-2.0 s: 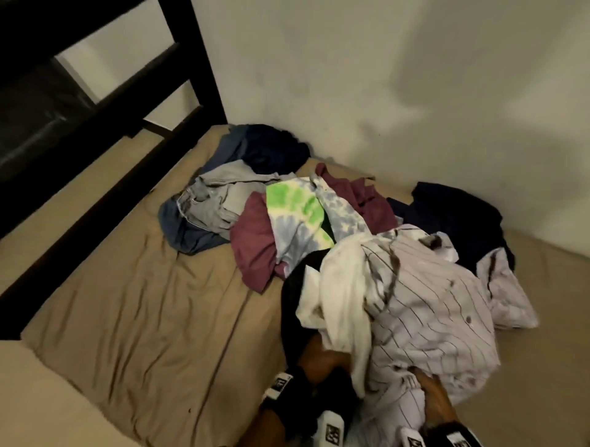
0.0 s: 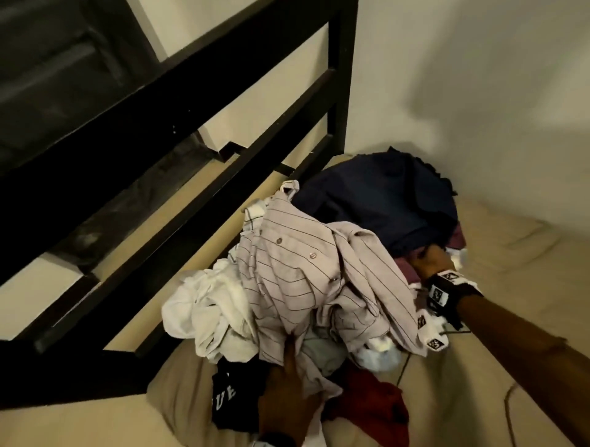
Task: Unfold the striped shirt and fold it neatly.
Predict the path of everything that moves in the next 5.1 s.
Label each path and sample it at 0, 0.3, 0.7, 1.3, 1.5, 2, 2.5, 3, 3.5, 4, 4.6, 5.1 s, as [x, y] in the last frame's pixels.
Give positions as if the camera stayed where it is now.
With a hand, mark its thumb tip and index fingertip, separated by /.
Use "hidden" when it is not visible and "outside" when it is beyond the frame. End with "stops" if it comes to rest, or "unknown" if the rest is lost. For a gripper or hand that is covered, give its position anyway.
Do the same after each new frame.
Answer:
pale pink striped shirt: [309, 272] [285, 276] [304, 321] hidden hidden outside outside hidden hidden hidden hidden hidden
left hand: [351, 396]/[313, 339] [289, 402]/[292, 396] outside/[265, 402] unknown
right hand: [402, 254]/[420, 253] [337, 246]/[359, 213] [335, 378]/[328, 352] unknown

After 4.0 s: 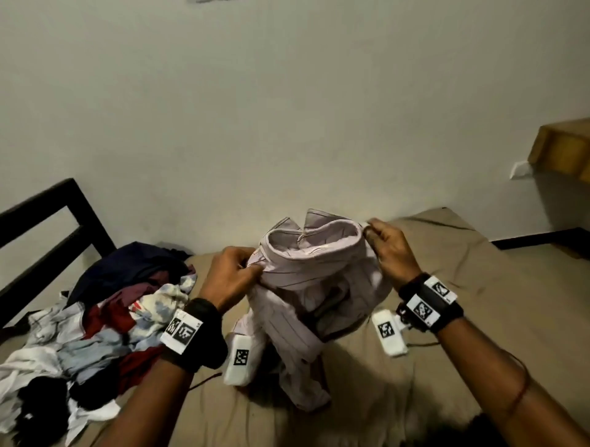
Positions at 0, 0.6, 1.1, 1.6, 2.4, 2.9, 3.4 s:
pale pink striped shirt: [309, 290] [325, 272] [339, 265] [348, 284] [328, 305] [327, 319] [325, 316]
left hand: [263, 267]/[259, 274] [217, 203]/[216, 210] [197, 192]/[197, 208] [227, 223]/[213, 238] [268, 263]/[260, 246] [263, 362]/[253, 369] [190, 346]/[186, 334]
right hand: [359, 225]/[359, 240] [385, 192]/[418, 193] [437, 161]/[476, 162] [508, 171]/[503, 164] [364, 262]/[358, 250] [372, 371]/[365, 321] [373, 374]/[365, 320]

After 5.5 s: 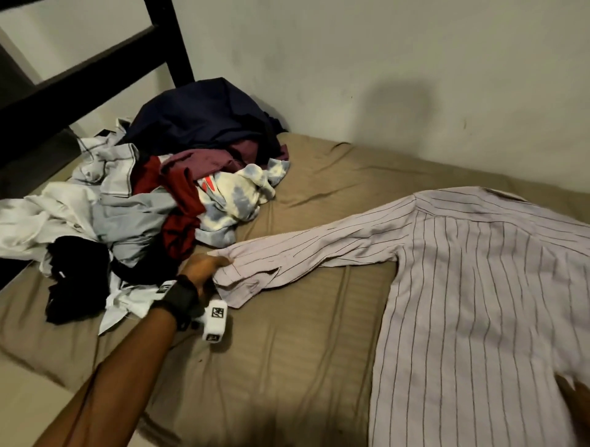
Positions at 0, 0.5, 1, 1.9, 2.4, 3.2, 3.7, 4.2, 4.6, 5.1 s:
pale pink striped shirt: hidden hidden hidden [559, 396] [518, 383] outside [559, 373] [562, 390] [546, 401] [555, 415]

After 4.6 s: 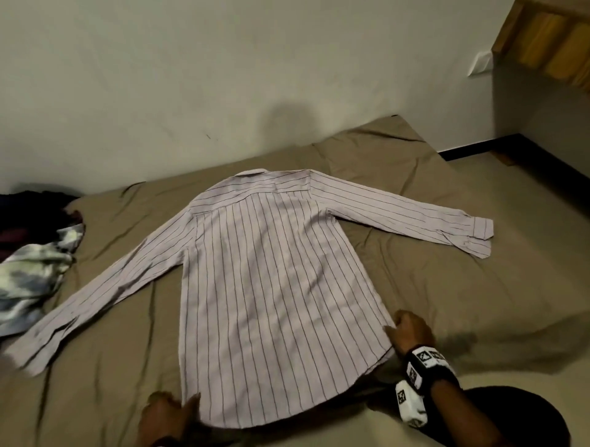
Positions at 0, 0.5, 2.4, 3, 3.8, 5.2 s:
pale pink striped shirt: [272, 286] [274, 291] [248, 284] [288, 268] [300, 274] [298, 278]
left hand: [203, 395]/[175, 412] [197, 407]/[182, 421] [195, 377]/[183, 352] [276, 337]/[262, 302] [264, 352]/[244, 367] [251, 427]/[247, 423]
right hand: [382, 329]/[395, 330] [399, 339]/[407, 335] [90, 203]/[97, 196] [261, 139]/[259, 129] [339, 247]/[341, 247] [289, 360]/[303, 341]

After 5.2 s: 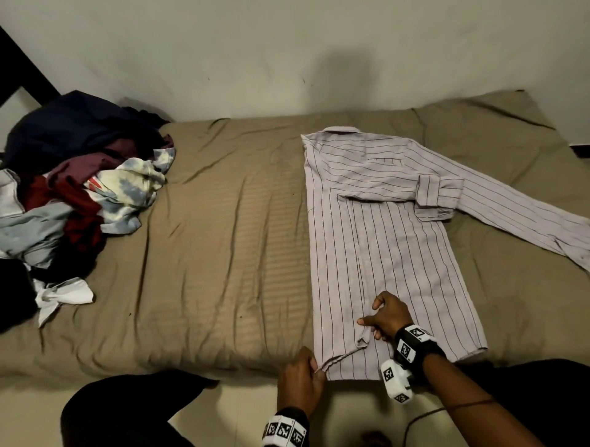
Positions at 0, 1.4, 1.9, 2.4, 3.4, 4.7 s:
pale pink striped shirt: [383, 249] [368, 218] [368, 218] [375, 235] [379, 239] [378, 249]
left hand: [319, 371]/[316, 367] [319, 380]/[303, 330] unknown
right hand: [360, 324]/[377, 310] [298, 169]/[304, 153] [300, 151]/[304, 135] [420, 211]/[435, 182] [479, 155]/[484, 159] [348, 313]/[362, 305]

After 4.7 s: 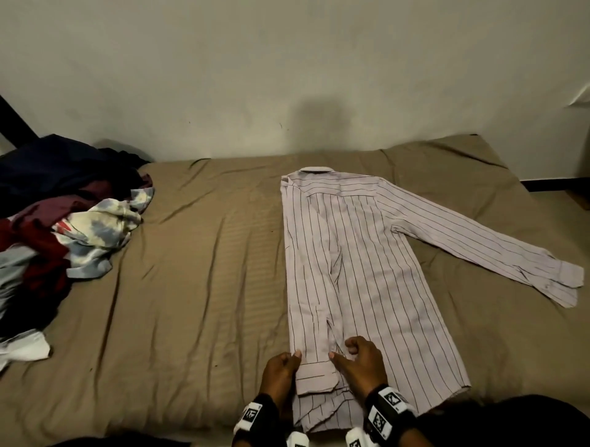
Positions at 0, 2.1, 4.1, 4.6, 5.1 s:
pale pink striped shirt: [355, 286] [347, 254] hidden hidden hidden

